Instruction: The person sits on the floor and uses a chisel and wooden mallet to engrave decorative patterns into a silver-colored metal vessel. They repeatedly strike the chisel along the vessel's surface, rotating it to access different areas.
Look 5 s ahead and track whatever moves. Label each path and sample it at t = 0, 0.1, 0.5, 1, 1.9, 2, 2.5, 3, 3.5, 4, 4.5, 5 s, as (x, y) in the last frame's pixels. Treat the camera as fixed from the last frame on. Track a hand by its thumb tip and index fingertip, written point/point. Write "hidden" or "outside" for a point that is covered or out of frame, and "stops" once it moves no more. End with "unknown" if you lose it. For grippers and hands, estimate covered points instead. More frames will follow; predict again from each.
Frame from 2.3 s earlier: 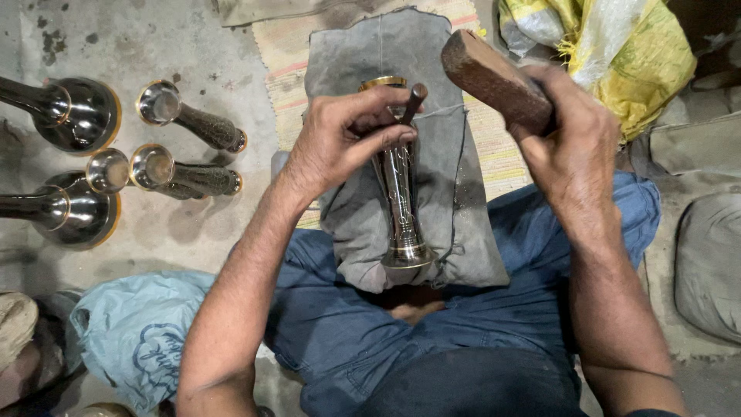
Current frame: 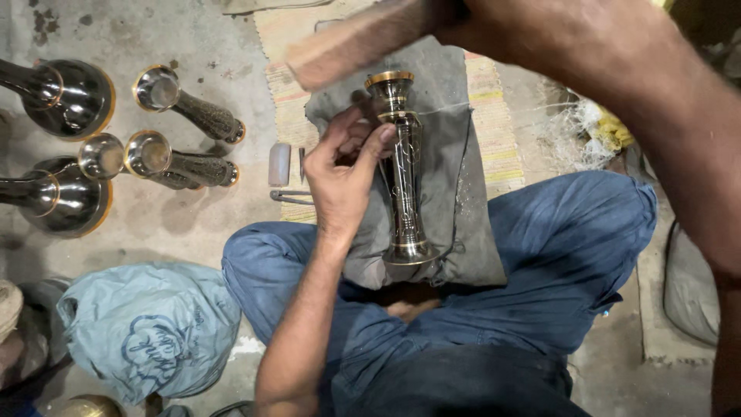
wooden block mallet: hidden hidden (490, 58) (545, 84) (418, 40) (417, 55) (377, 63) (412, 49) (489, 84) (526, 73) (422, 69) (345, 85)
metal engraving chisel: (370, 116) (371, 104) (401, 106) (418, 133) (361, 127) (361, 132) (348, 154) (364, 127) (396, 125) (412, 133) (370, 140) (354, 159)
left hand: (384, 134)/(364, 102) (389, 130)/(375, 98) (399, 135)/(394, 100) (410, 156)/(422, 120) (378, 147)/(369, 120) (375, 148)/(365, 123) (370, 161)/(351, 153) (384, 148)/(374, 122) (399, 143)/(397, 114) (408, 158)/(415, 122) (383, 150)/(368, 128) (377, 161)/(356, 161)

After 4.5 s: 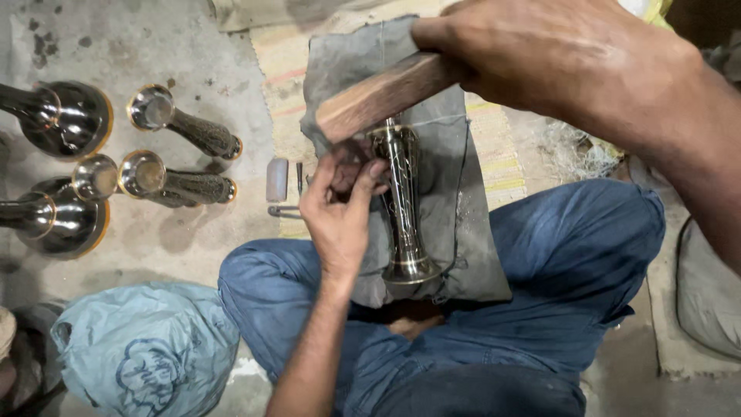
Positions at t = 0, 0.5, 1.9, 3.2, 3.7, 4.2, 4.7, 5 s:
wooden block mallet: (411, 83) (329, 103) (509, 95) (391, 114) (478, 85) (548, 114) (515, 145) (547, 137)
metal engraving chisel: (361, 156) (345, 177) (430, 146) (375, 170) (406, 143) (454, 156) (449, 159) (459, 156)
left hand: (375, 167)/(359, 144) (369, 178)/(347, 178) (421, 175)/(424, 134) (398, 180)/(379, 168) (419, 167)/(402, 149) (448, 184)/(446, 145) (450, 179)/(449, 140) (452, 183)/(452, 147)
right hand: (448, 75)/(441, 55) (375, 58)/(377, 45) (525, 135)/(544, 107) (436, 88)/(445, 59) (510, 103)/(525, 60) (530, 152)/(551, 120) (536, 165)/(553, 140) (533, 170)/(550, 149)

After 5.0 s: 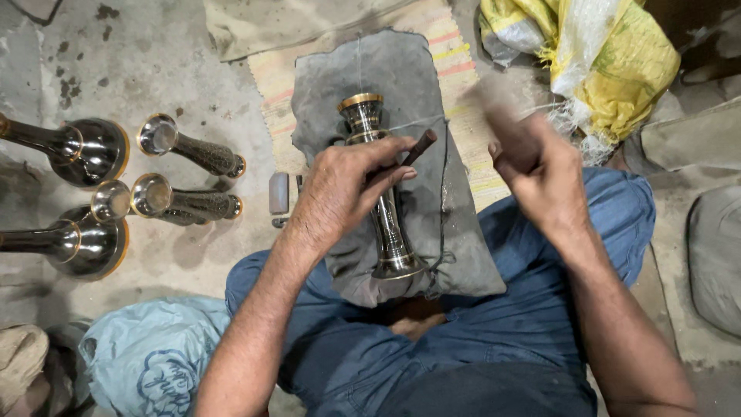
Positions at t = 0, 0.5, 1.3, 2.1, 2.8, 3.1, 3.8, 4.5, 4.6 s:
wooden block mallet: (509, 127) (504, 127) (415, 107) (397, 131) (402, 141) (359, 110) (355, 118) (392, 96) (422, 108)
metal engraving chisel: (417, 151) (386, 156) (359, 174) (351, 189) (324, 198) (311, 202) (336, 177) (362, 152) (373, 157)
left hand: (412, 176)/(410, 143) (391, 177)/(390, 145) (377, 179)/(358, 175) (370, 193)/(353, 186) (369, 191)/(350, 193) (332, 200)/(312, 195) (356, 182)/(334, 177) (375, 175)/(359, 151) (380, 176)/(366, 152)
right hand: (500, 160)/(513, 138) (491, 159)/(514, 137) (449, 83)/(444, 69) (429, 128)/(413, 90) (439, 123)/(418, 100) (365, 165)/(376, 87) (400, 118)/(383, 76) (434, 109)/(436, 71) (452, 111)/(456, 79)

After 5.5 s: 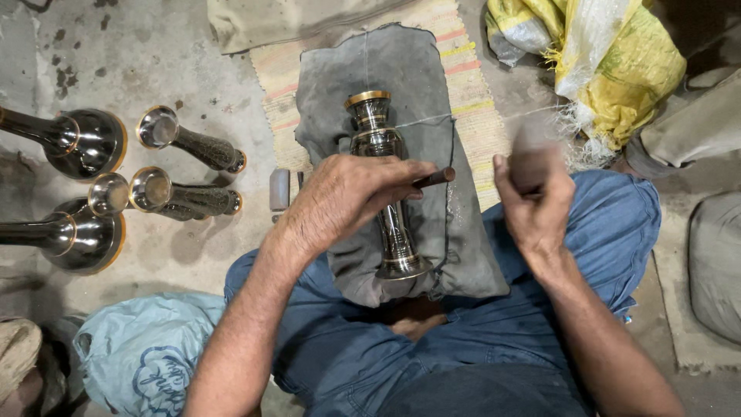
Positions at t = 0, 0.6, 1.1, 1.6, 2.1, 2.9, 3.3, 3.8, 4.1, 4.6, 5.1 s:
wooden block mallet: (533, 156) (438, 151) (401, 106) (362, 126) (388, 122) (413, 120) (466, 106) (525, 108) (494, 161) (517, 156) (424, 97)
metal engraving chisel: (428, 181) (364, 160) (363, 163) (357, 193) (358, 182) (366, 181) (386, 154) (434, 143) (441, 152) (420, 152) (352, 138)
left hand: (415, 197)/(432, 166) (379, 176)/(365, 148) (379, 179)/(365, 164) (378, 192)/(357, 191) (374, 183)/(355, 183) (385, 180)/(365, 175) (404, 172)/(387, 143) (428, 168)/(430, 135) (431, 172)/(444, 145) (392, 170)/(414, 141) (365, 156)/(344, 131)
right hand: (502, 168)/(523, 156) (474, 165)/(473, 138) (445, 96)/(447, 65) (416, 104)/(410, 80) (426, 88)/(425, 75) (451, 94)/(441, 62) (494, 114)/(502, 77) (496, 150)/(505, 133) (484, 151)/(497, 150) (478, 136)/(496, 132) (446, 111)/(446, 77)

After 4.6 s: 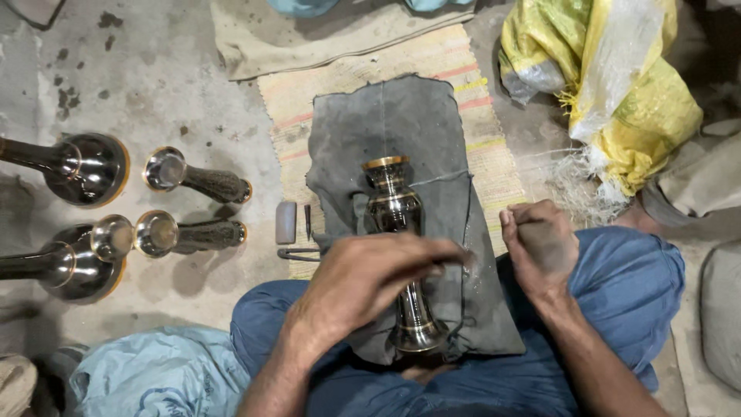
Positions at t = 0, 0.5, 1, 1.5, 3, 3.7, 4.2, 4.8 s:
wooden block mallet: (544, 241) (450, 179) (448, 196) (463, 224) (368, 195) (346, 242) (392, 222) (491, 179)
metal engraving chisel: (452, 259) (377, 230) (395, 246) hidden (346, 293) (359, 269) (378, 256) (419, 236)
engraved metal vase with gold rim: (402, 237) (402, 237) (402, 237) (402, 237) (399, 264) (410, 295) stops
left hand: (421, 274)/(446, 248) (389, 247)/(368, 223) (407, 257)/(391, 240) (417, 267)/(399, 261) (372, 288)/(350, 277) (383, 269)/(359, 269) (395, 266)/(374, 255) (423, 261)/(410, 231)
right hand: (503, 214)/(523, 214) (472, 194)/(474, 164) (475, 201)/(466, 159) (513, 210)/(512, 185) (384, 239)/(397, 164) (404, 218)/(397, 188) (455, 211)/(456, 185) (510, 225)/(532, 197)

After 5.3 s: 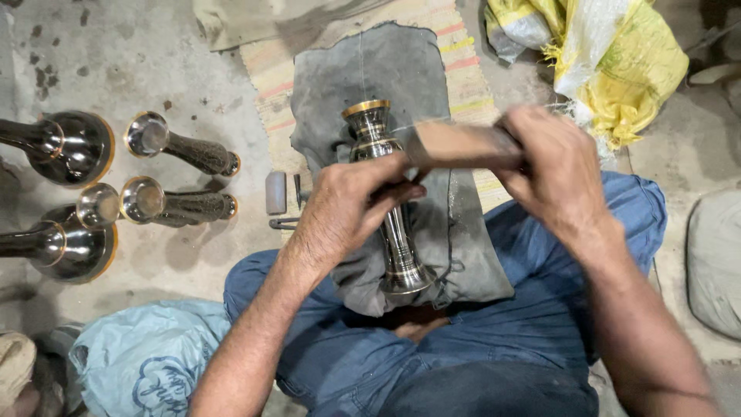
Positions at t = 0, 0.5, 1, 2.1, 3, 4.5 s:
wooden block mallet: (463, 146) (545, 186) (522, 162) (416, 110) (399, 69) (364, 139)
metal engraving chisel: (417, 176) (444, 196) (425, 165) (332, 202) (392, 254) (345, 188)
engraved metal vase with gold rim: (393, 208) (393, 208) (393, 208) (393, 208) (375, 199) (381, 207)
left hand: (420, 193)/(418, 155) (422, 213)/(445, 185) (413, 195)/(425, 161) (353, 219)/(358, 209) (405, 267)/(407, 252) (365, 192)/(343, 185)
right hand: (491, 151)/(512, 131) (506, 173)/(521, 176) (504, 170)/(527, 153) (415, 155)/(427, 99) (395, 124)/(411, 87) (406, 134)/(379, 88)

